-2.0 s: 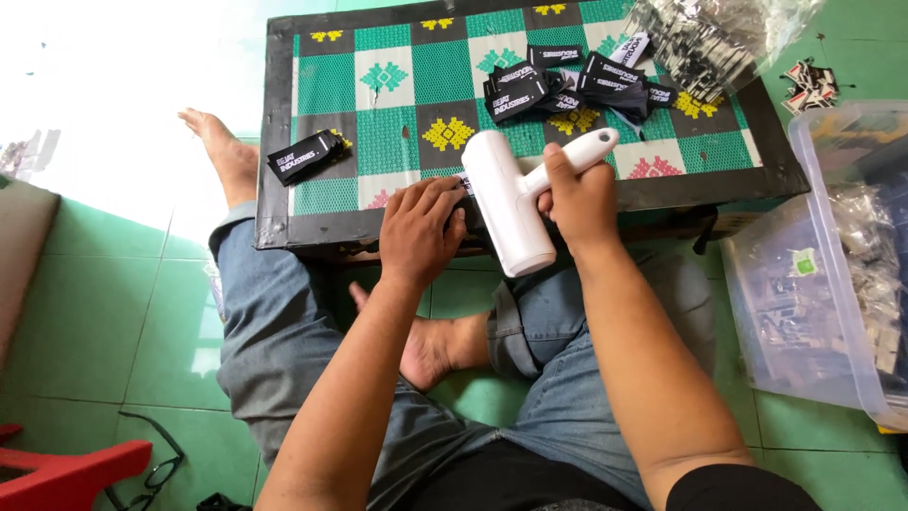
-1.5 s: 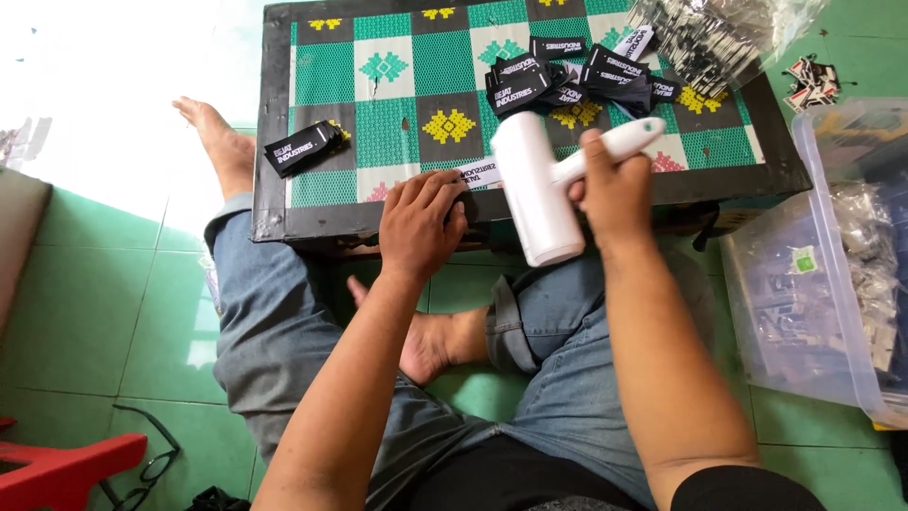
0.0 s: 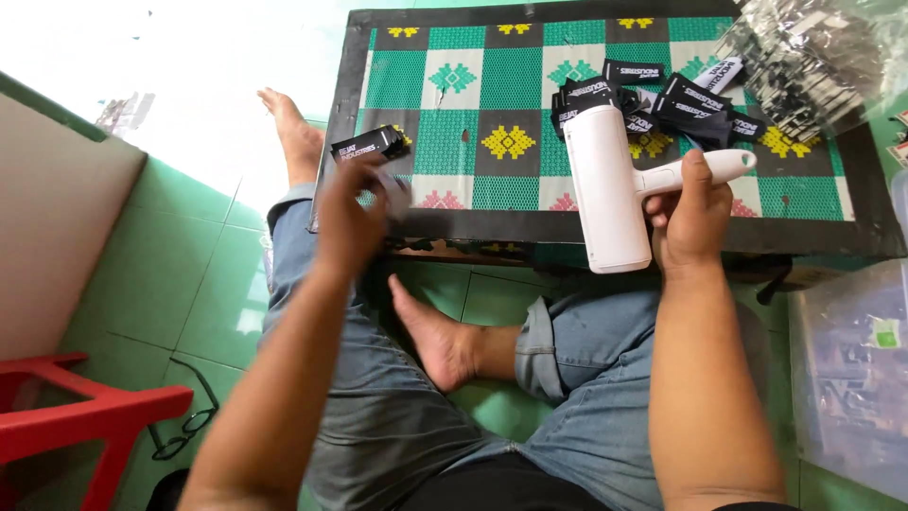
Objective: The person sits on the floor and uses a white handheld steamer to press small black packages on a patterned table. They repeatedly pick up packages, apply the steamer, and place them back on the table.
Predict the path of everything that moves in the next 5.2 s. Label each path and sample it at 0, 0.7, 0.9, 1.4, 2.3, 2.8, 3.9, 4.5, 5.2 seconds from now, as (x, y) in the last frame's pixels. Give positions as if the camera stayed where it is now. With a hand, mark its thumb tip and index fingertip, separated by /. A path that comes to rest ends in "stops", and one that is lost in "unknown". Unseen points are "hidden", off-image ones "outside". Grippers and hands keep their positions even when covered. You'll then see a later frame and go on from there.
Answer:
white handheld roller (steamer): (609, 187) (605, 193) (605, 196) (605, 197) (603, 199) (602, 197) (602, 201) (681, 172) (675, 173)
black label with white back: (393, 192) (356, 141) hidden hidden hidden hidden hidden hidden hidden
left hand: (382, 183)/(383, 179) (371, 157)/(345, 117) (378, 165)/(372, 124) (372, 161)/(370, 122) (373, 160)/(364, 131) (373, 164)/(363, 137) (372, 135)/(367, 106) (578, 127)/(578, 96) (550, 133)/(561, 107)
right hand: (691, 154)/(667, 177) (691, 159)/(663, 178) (692, 159)/(663, 180) (689, 161)/(663, 184) (686, 161)/(658, 184) (683, 161)/(657, 183) (682, 164)/(657, 186) (778, 167)/(723, 205) (778, 160)/(720, 181)

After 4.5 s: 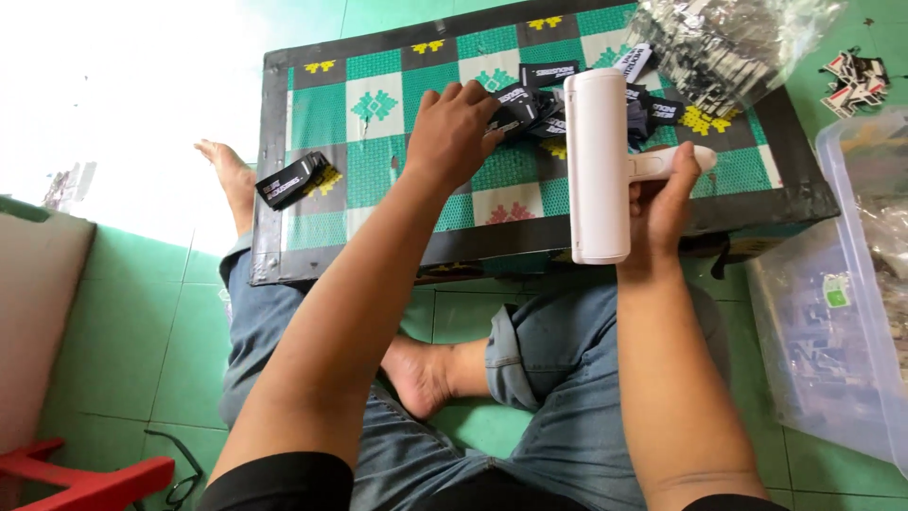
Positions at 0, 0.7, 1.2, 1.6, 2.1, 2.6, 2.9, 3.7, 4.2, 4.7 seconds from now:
white handheld roller (steamer): (600, 166) (591, 169) (577, 173) (577, 171) (551, 186) (463, 236) (472, 242) (493, 242) (467, 249) (459, 249)
black printed label: hidden (478, 134) (475, 149) (455, 178) (438, 210) (422, 218) (427, 218) (431, 214) (425, 217) (419, 216)
left hand: (501, 134)/(495, 103) (468, 147)/(473, 120) (461, 159)/(462, 147) (450, 184)/(449, 157) (421, 230)/(419, 211) (421, 231)/(422, 222) (417, 232)/(420, 222) (418, 230)/(420, 224) stops
right hand: (688, 148)/(645, 192) (683, 143)/(636, 170) (666, 140)/(624, 157) (664, 141)/(624, 158) (631, 145)/(602, 170) (506, 182)/(500, 218) (508, 188)/(504, 224) (528, 182)/(524, 226) (500, 196)/(499, 237) (496, 203)/(495, 244)

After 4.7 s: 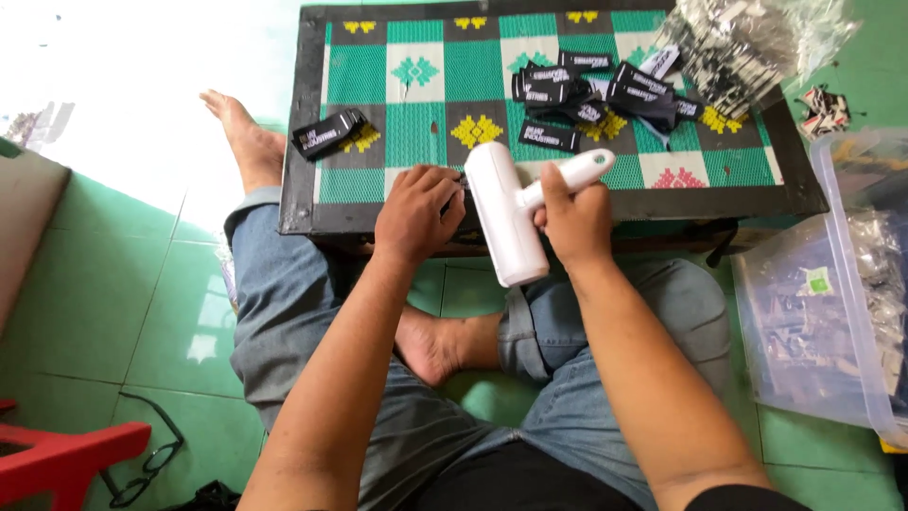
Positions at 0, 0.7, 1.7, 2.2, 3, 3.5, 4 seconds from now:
white handheld roller (steamer): (506, 212) (515, 208) (535, 196) (537, 209) (553, 201) (570, 187) (536, 196)
black printed label: (463, 180) (466, 181) (473, 180) (476, 180) (479, 178) (457, 160) (472, 170)
left hand: (461, 194)/(457, 193) (459, 192)/(458, 191) (460, 190)/(458, 189) (461, 191)/(458, 189) (461, 190)/(458, 189) (465, 193)/(456, 176) (477, 204)/(464, 171)
right hand: (551, 169)/(541, 210) (557, 163)/(546, 202) (584, 152)/(567, 195) (581, 161)/(569, 206) (596, 150)/(584, 197) (641, 145)/(619, 174) (596, 151)/(581, 182)

